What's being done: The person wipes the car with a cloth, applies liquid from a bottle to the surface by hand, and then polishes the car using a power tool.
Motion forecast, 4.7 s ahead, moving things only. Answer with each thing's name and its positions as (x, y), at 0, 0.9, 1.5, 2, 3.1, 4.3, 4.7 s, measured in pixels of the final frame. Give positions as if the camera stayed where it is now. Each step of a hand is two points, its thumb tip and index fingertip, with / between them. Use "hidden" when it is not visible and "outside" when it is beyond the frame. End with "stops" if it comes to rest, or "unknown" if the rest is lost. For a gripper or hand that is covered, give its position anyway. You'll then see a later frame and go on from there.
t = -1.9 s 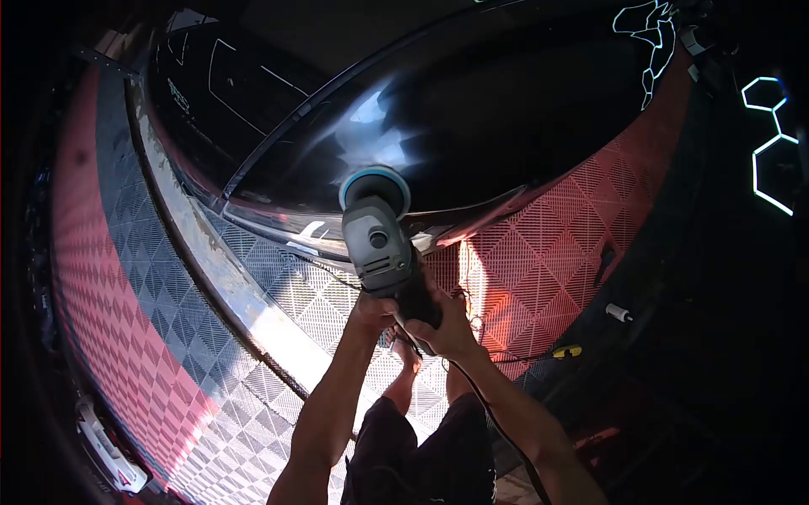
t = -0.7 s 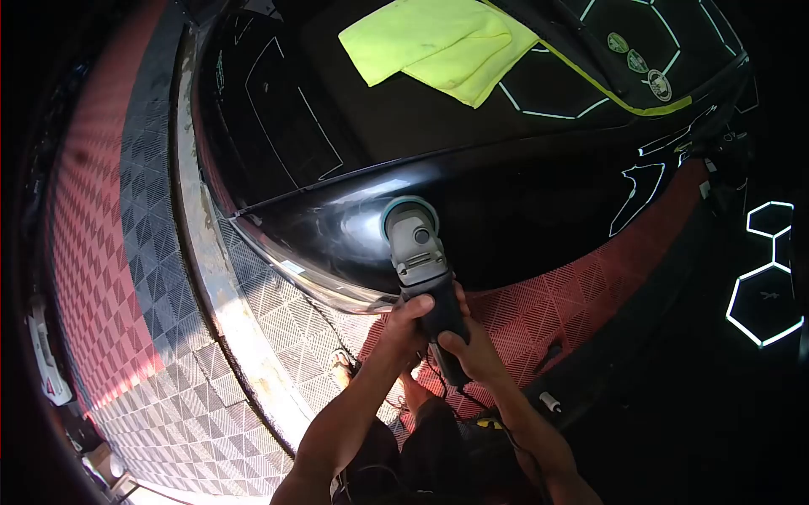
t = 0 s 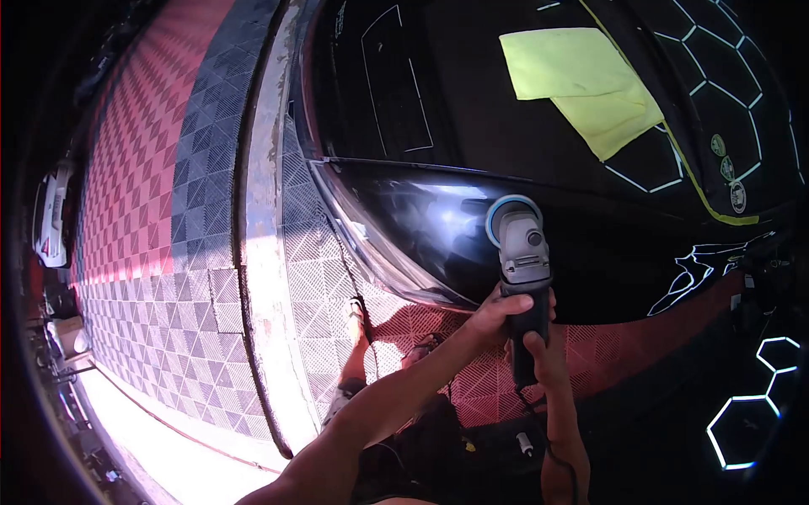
gray and black corded polisher with blue pad: (525, 268) (343, 211) (327, 211) (346, 224) (515, 272) (417, 304) (427, 312)
left hand: (528, 299)/(548, 284) (315, 217)/(360, 208) (299, 220)/(345, 208) (327, 244)/(372, 226) (516, 299)/(536, 289) (395, 333)/(440, 309) (418, 350)/(457, 319)
right hand: (527, 333)/(519, 327) (360, 261)/(373, 257) (333, 263)/(364, 244) (353, 283)/(386, 260) (521, 340)/(509, 334) (415, 365)/(448, 337) (429, 376)/(461, 338)

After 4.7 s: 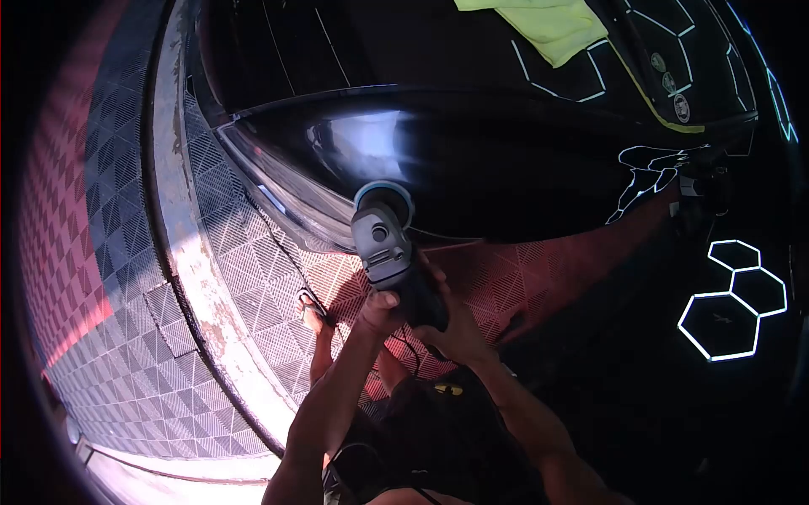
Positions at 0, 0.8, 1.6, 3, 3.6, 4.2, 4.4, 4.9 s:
gray and black corded polisher with blue pad: (389, 260) (443, 233) (517, 171) (426, 223) (443, 276) (444, 268) (480, 271) (511, 273)
left hand: (396, 305)/(426, 258) (458, 269)/(477, 234) (528, 191)/(532, 187) (435, 255)/(459, 231) (464, 319)/(469, 283) (451, 319)/(456, 284) (476, 310)/(476, 287) (517, 308)/(513, 292)
right hand: (412, 333)/(431, 280) (458, 309)/(459, 283) (529, 243)/(491, 247) (441, 302)/(441, 281) (439, 341)/(437, 306) (430, 330)/(414, 278) (456, 325)/(441, 273) (489, 326)/(455, 304)

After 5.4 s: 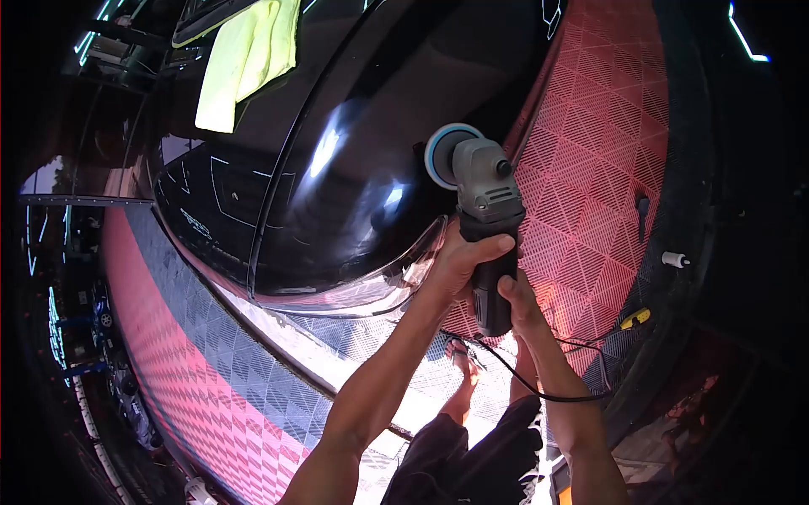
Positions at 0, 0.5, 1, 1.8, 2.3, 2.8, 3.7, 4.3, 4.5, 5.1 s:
gray and black corded polisher with blue pad: (488, 206) (456, 253) (443, 226) (377, 274) (393, 302) (372, 315) (434, 220) (371, 201) (417, 143) (317, 222)
left hand: (497, 241)/(503, 226) (472, 290)/(462, 268) (461, 261)/(472, 245) (390, 312)/(418, 274) (407, 345)/(417, 305) (389, 361)/(402, 314) (440, 256)/(465, 218) (370, 220)/(400, 182) (427, 158)/(446, 129) (303, 243)/(331, 208)
right hand: (506, 282)/(473, 280) (456, 323)/(427, 310) (460, 316)/(447, 281) (418, 345)/(434, 314) (416, 366)/(419, 330) (404, 372)/(407, 334) (490, 294)/(488, 283) (439, 248)/(453, 230) (489, 198)/(493, 201) (374, 266)/(400, 250)

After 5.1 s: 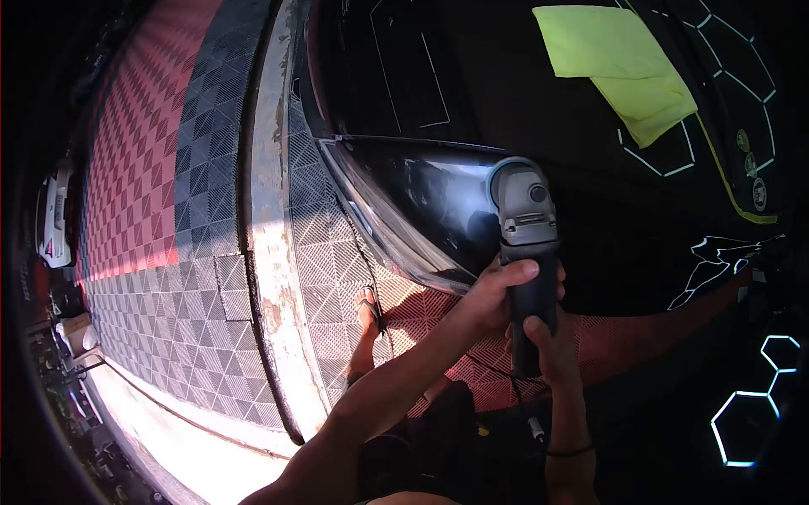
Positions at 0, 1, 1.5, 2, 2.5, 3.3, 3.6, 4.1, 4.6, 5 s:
gray and black corded polisher with blue pad: (528, 236) (361, 192) (336, 186) (333, 178) (345, 193) (331, 190) (354, 203) (361, 216) (358, 207) (509, 266)
left hand: (534, 263)/(553, 253) (331, 199)/(385, 193) (312, 196)/(362, 191) (299, 186)/(344, 178) (313, 211)/(359, 199) (301, 206)/(348, 189) (315, 221)/(368, 205) (331, 238)/(380, 215) (331, 229)/(388, 208) (487, 305)/(519, 290)
right hand: (529, 318)/(525, 306) (357, 259)/(390, 247) (321, 246)/(358, 231) (331, 239)/(358, 229) (332, 257)/(371, 243) (325, 249)/(359, 232) (346, 268)/(384, 244) (357, 281)/(393, 259) (356, 276)/(396, 250) (460, 337)/(467, 321)

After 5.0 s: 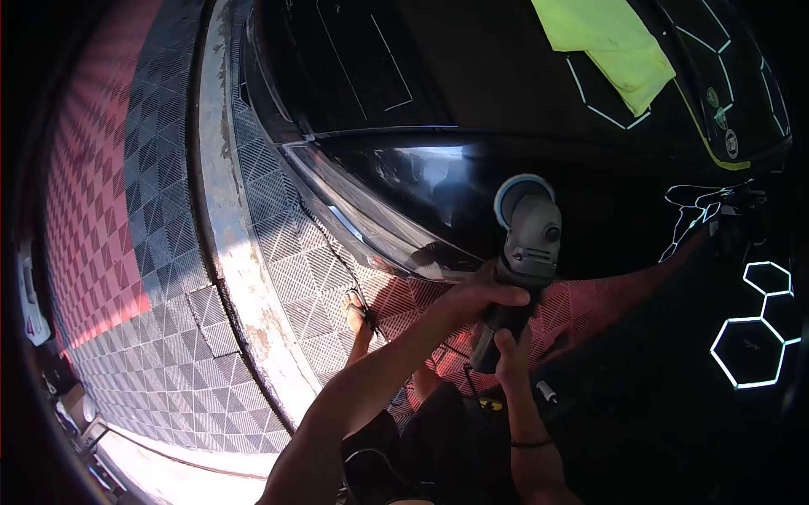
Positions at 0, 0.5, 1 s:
gray and black corded polisher with blue pad: (528, 255) (463, 292) (489, 311)
left hand: (523, 301)/(540, 276) (472, 342)/(500, 300) (498, 361)/(512, 321)
right hand: (494, 334)/(490, 315) (458, 366)/(472, 331) (482, 373)/(484, 326)

